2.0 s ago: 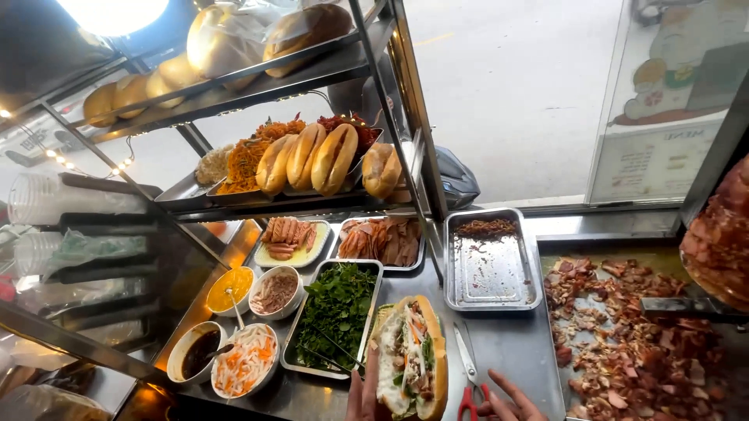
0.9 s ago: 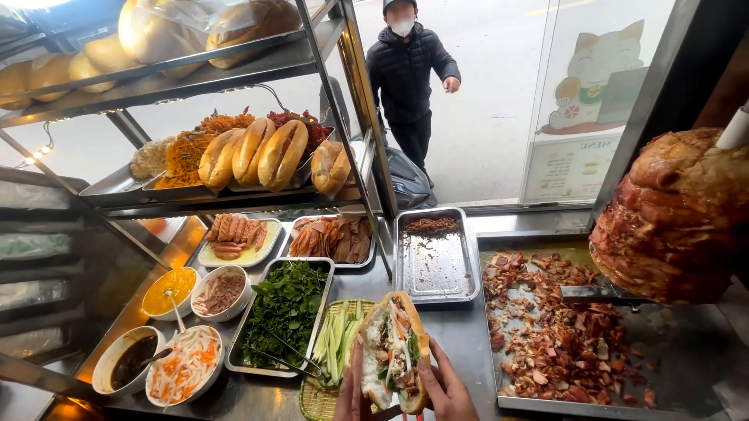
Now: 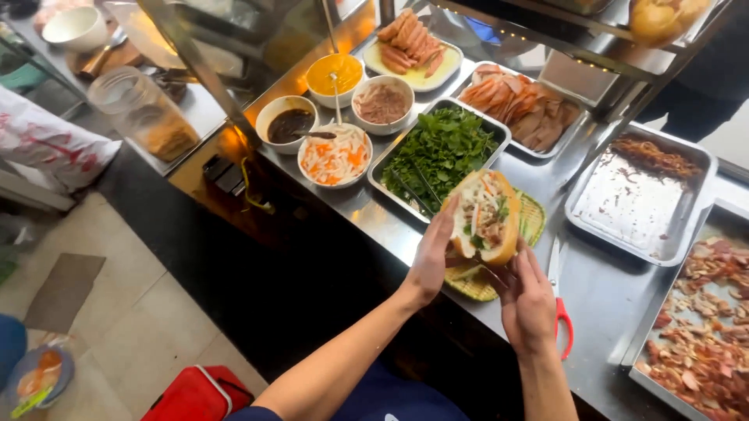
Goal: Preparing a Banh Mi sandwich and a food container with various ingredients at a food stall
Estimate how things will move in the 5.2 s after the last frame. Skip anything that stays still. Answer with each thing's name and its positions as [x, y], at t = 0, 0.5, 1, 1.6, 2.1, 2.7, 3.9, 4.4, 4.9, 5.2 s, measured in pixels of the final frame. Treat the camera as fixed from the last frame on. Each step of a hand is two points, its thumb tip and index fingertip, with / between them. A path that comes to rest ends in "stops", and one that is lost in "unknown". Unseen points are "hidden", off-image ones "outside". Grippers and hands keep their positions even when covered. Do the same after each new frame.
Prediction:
filled banh mi sandwich: [483, 218] [471, 187] [361, 195] [320, 227] [347, 232] [398, 217] [511, 150] [523, 155] [483, 117] [440, 47]
metal tongs: [420, 191] [420, 191] [443, 211] [430, 198] [479, 289] [462, 278] [524, 176] [583, 305] stops
left hand: [450, 212]/[461, 193] [392, 150]/[411, 128] [322, 172]/[348, 167] [271, 214]/[316, 201] [298, 216]/[335, 209] [347, 198]/[378, 192] [462, 113]/[523, 122] [470, 121]/[527, 121] [378, 62]/[434, 50] outside
right hand: [521, 254]/[512, 233] [476, 196]/[481, 181] [445, 219]/[451, 210] [434, 224]/[453, 207] [450, 312]/[471, 293] [423, 297]/[441, 280] [496, 203]/[533, 168] [590, 289]/[615, 281] [461, 152]/[527, 107] [345, 31]/outside

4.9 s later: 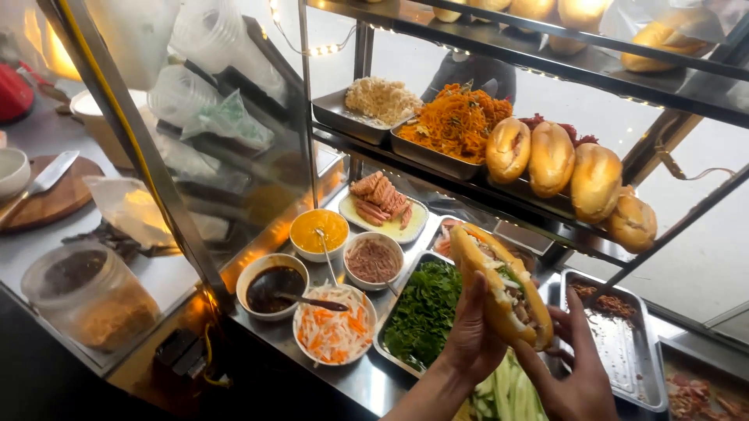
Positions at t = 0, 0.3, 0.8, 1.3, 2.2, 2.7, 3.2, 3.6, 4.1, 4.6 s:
filled banh mi sandwich: [501, 287] [464, 229] [512, 109] [542, 103] [519, 114] [519, 114] hidden hidden hidden hidden
plain baguette roll: [489, 7] [489, 7] [489, 7] [489, 7] outside [485, 138] [497, 313] outside outside [432, 410]
left hand: [477, 277]/[501, 254] [431, 194]/[440, 180] [393, 192]/[402, 198] [391, 241]/[397, 221] [379, 242]/[379, 241] unknown
right hand: [527, 342]/[570, 296] [432, 241]/[479, 208] [460, 98]/[498, 92] [492, 84]/[522, 97] outside outside unknown

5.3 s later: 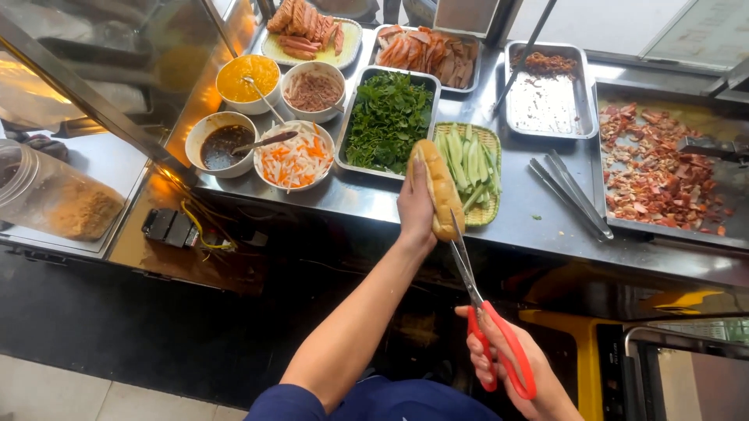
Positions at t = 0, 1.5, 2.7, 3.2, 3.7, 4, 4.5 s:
red-handled scissors: [477, 304] [506, 283] [555, 204] stops
plain baguette roll: [437, 191] [485, 240] [495, 166] [403, 167] [266, 135] [227, 136] [196, 129]
left hand: [416, 161]/[420, 158] [482, 214]/[480, 192] [506, 191]/[484, 153] [391, 177]/[393, 147] [230, 142]/[219, 105] [229, 155]/[206, 127] [216, 143]/[168, 119]
right hand: [481, 314]/[456, 309] [513, 286]/[482, 290] [512, 186]/[521, 129] [419, 166]/[396, 140] [279, 138]/[273, 88] [233, 136]/[227, 91] [276, 112]/[268, 92]

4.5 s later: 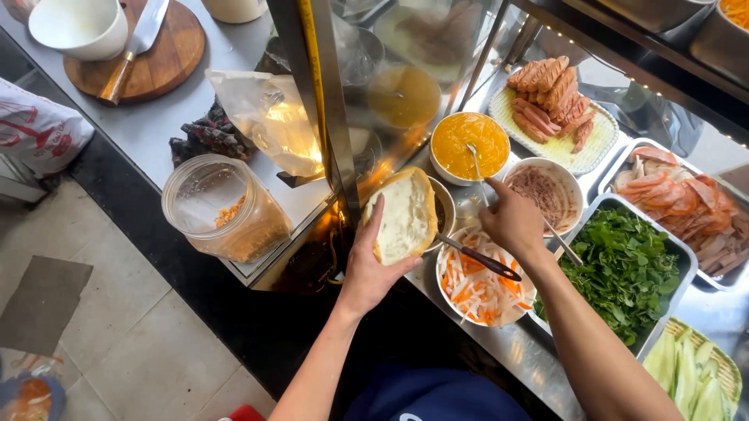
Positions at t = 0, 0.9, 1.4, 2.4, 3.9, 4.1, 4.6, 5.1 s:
plain baguette roll: [401, 216] [401, 201] [421, 187] [422, 174] outside outside outside outside
metal spoon: [479, 173] [489, 164] [496, 177] [445, 253] hidden hidden hidden hidden
left hand: [423, 259]/[380, 194] [426, 241]/[376, 179] [439, 234]/[398, 159] [414, 236]/[412, 153] outside outside outside outside
right hand: [480, 210]/[481, 179] [503, 161]/[492, 158] [521, 175]/[511, 171] [474, 291]/[460, 277] outside outside outside outside

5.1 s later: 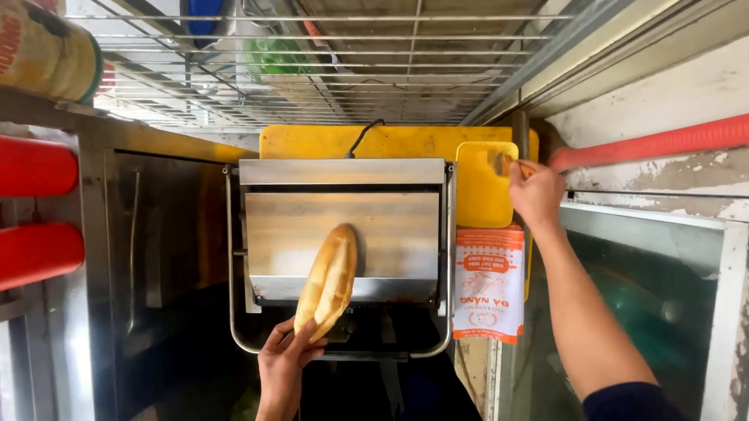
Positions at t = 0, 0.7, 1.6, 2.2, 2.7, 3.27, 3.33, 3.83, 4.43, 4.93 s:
plain baguette roll: [326, 283] [335, 277] [330, 291] [319, 288] [327, 294] [335, 284] [335, 277] [326, 285] [288, 321] [291, 314]
orange-handled basting brush: [515, 167] [495, 179] [319, 322] [330, 312] [348, 278] [505, 192] [497, 194] [496, 203] [315, 308] [337, 258]
left hand: [311, 324]/[304, 318] [310, 333]/[310, 314] [309, 341]/[312, 319] [299, 341]/[306, 323] [304, 344]/[300, 323] [307, 339]/[307, 323] [305, 336]/[306, 319] [291, 338]/[291, 318] [265, 361]/[271, 351] [267, 356]/[276, 345]
right hand: [512, 165]/[513, 170] [495, 184]/[491, 177] [323, 325]/[321, 308] [342, 315]/[343, 299] [358, 276]/[363, 265] [511, 187]/[512, 189] [503, 193]/[505, 193] [498, 194]/[503, 191] [338, 290]/[340, 280] [349, 248]/[362, 236]

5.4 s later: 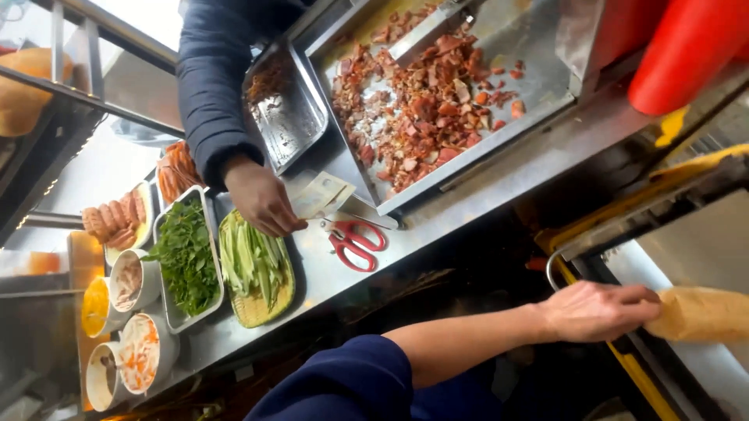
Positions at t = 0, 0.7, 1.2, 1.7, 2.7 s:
plain baguette roll: [699, 315] [739, 316] [702, 298] [487, 314] hidden
steel sandwich press lid: [691, 281] [691, 281] [691, 281] outside outside
left hand: [642, 318]/[661, 310] [653, 310]/[667, 309] [626, 307]/[620, 292] [435, 326]/[434, 317] [616, 357]/[619, 362]
right hand: [668, 316]/[670, 304] outside outside [622, 406]/[648, 395] outside/[668, 399]

